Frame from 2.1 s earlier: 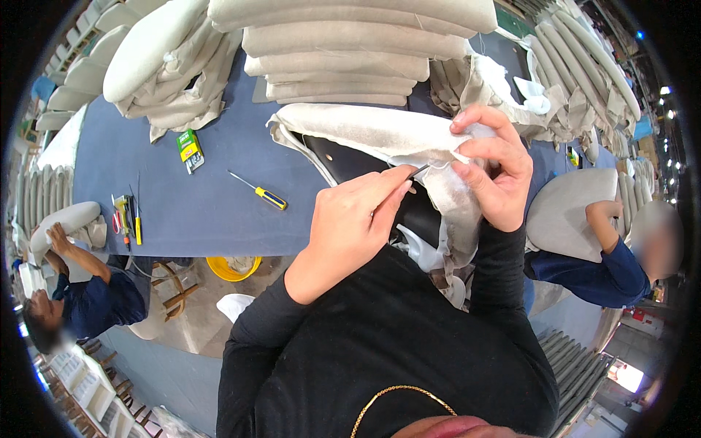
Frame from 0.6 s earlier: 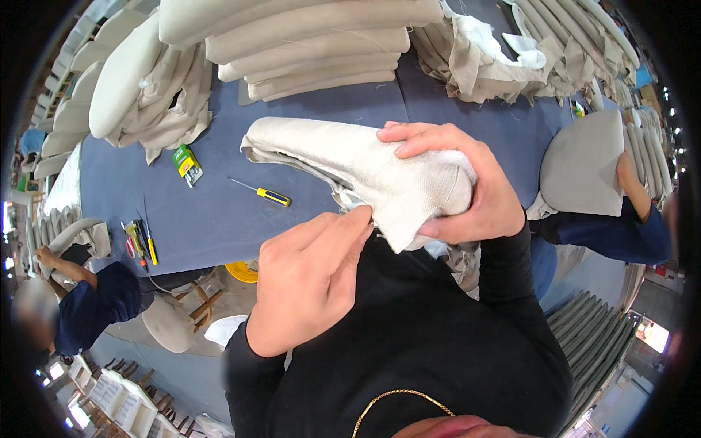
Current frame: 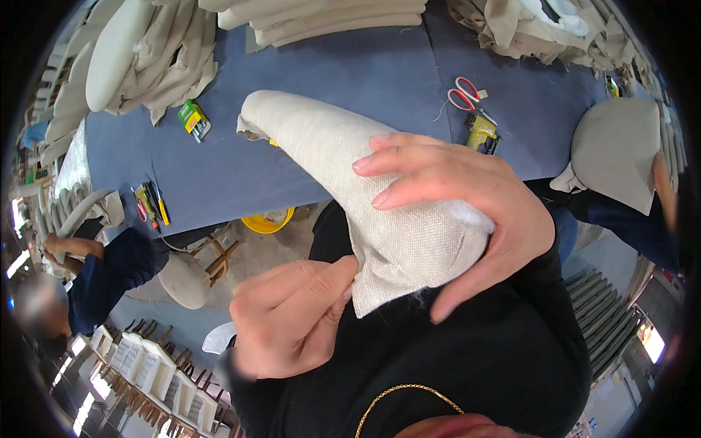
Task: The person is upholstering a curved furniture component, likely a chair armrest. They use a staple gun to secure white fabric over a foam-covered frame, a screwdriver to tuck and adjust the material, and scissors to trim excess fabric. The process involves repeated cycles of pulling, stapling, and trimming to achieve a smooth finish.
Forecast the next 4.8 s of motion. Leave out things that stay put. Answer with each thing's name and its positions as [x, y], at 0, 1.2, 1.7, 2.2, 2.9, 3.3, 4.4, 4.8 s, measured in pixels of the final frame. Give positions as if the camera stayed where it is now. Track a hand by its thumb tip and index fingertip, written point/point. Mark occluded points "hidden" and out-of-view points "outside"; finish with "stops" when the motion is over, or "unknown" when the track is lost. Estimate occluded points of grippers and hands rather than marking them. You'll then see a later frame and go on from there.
beige fabric-covered chair cushion: [367, 186] [357, 193] [355, 188] [354, 181] [353, 183] [350, 183] [504, 223] [504, 223]
wad of white stuffing: [471, 215] [468, 228] [469, 219] [466, 217] [466, 228] [459, 220] [462, 109] [462, 90]
left hand: [340, 287]/[350, 258] [358, 297]/[345, 281] [357, 293]/[351, 273] [365, 290]/[351, 274] [375, 295]/[347, 280] [355, 290]/[349, 264] [434, 98]/[423, 97] [427, 94]/[420, 96]
right hand: [432, 296]/[389, 200] [428, 287]/[382, 218] [428, 278]/[384, 212] [430, 276]/[384, 206] [429, 279]/[385, 208] [424, 271]/[379, 203] [477, 130]/[443, 105] [471, 96]/[452, 123]

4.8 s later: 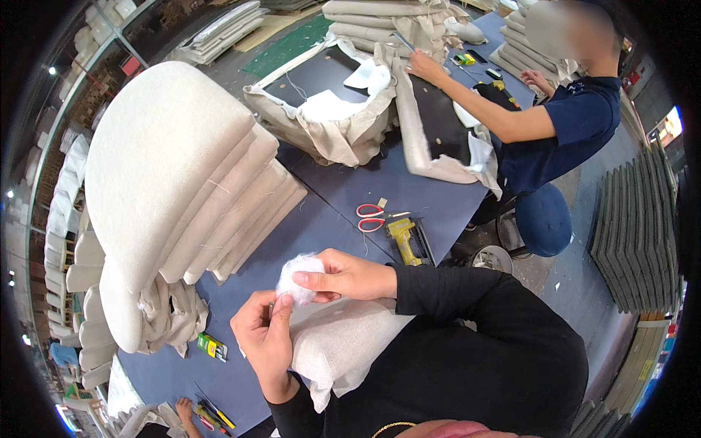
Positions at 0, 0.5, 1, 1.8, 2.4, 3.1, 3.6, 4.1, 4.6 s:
beige fabric-covered chair cushion: [337, 344] [337, 344] [337, 344] [302, 303] [287, 302] [293, 304] [316, 321] [316, 331] [313, 337]
thin metal tucking tool: hidden hidden [265, 368] [276, 344] [307, 302] [322, 312] [330, 343] [338, 372] hidden
wad of white stuffing: [299, 278] [305, 280] [333, 227] [336, 249] [339, 271] [351, 279] [372, 310] [378, 316] [372, 324]
left hand: [285, 296]/[285, 297] [289, 291]/[288, 301] [295, 330]/[293, 330] [265, 303]/[260, 303] [315, 313]/[302, 309] [319, 326]/[315, 324] [339, 361]/[330, 359] [337, 376]/[327, 376] [339, 378]/[328, 378]
right hand: [295, 285]/[307, 300] [300, 275]/[296, 285] [320, 232]/[316, 242] [330, 294]/[302, 279] [311, 289]/[312, 278] [344, 310]/[324, 289] [368, 358]/[317, 329] [377, 359]/[321, 336] [372, 363]/[317, 342]

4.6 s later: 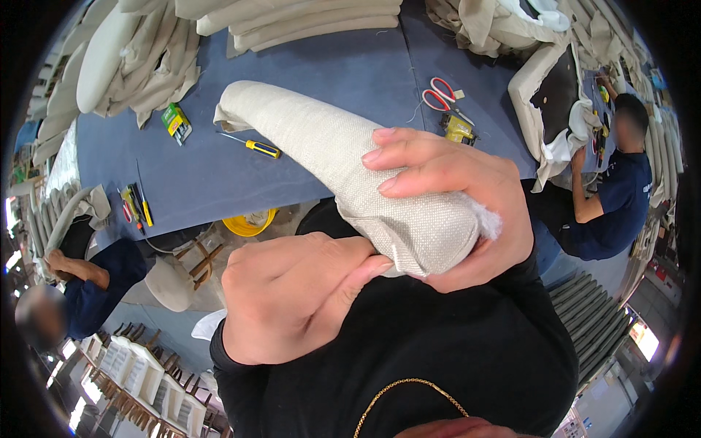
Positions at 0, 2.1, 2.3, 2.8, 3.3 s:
beige fabric-covered chair cushion: [353, 170] [357, 181] [357, 186] [379, 201] [379, 201]
thin metal tucking tool: hidden [344, 268] [321, 274] [416, 57] [329, 21]
wad of white stuffing: [486, 221] [486, 264] [492, 259] [440, 94] [407, 43]
left hand: [375, 262]/[363, 254] [338, 278]/[326, 268] [316, 287]/[306, 273] [421, 100]/[405, 70] [367, 39]/[352, 48]
right hand: [421, 262]/[393, 187] [393, 279]/[444, 214] [403, 291]/[450, 205] [502, 40]/[385, 32] [420, 36]/[382, 50]

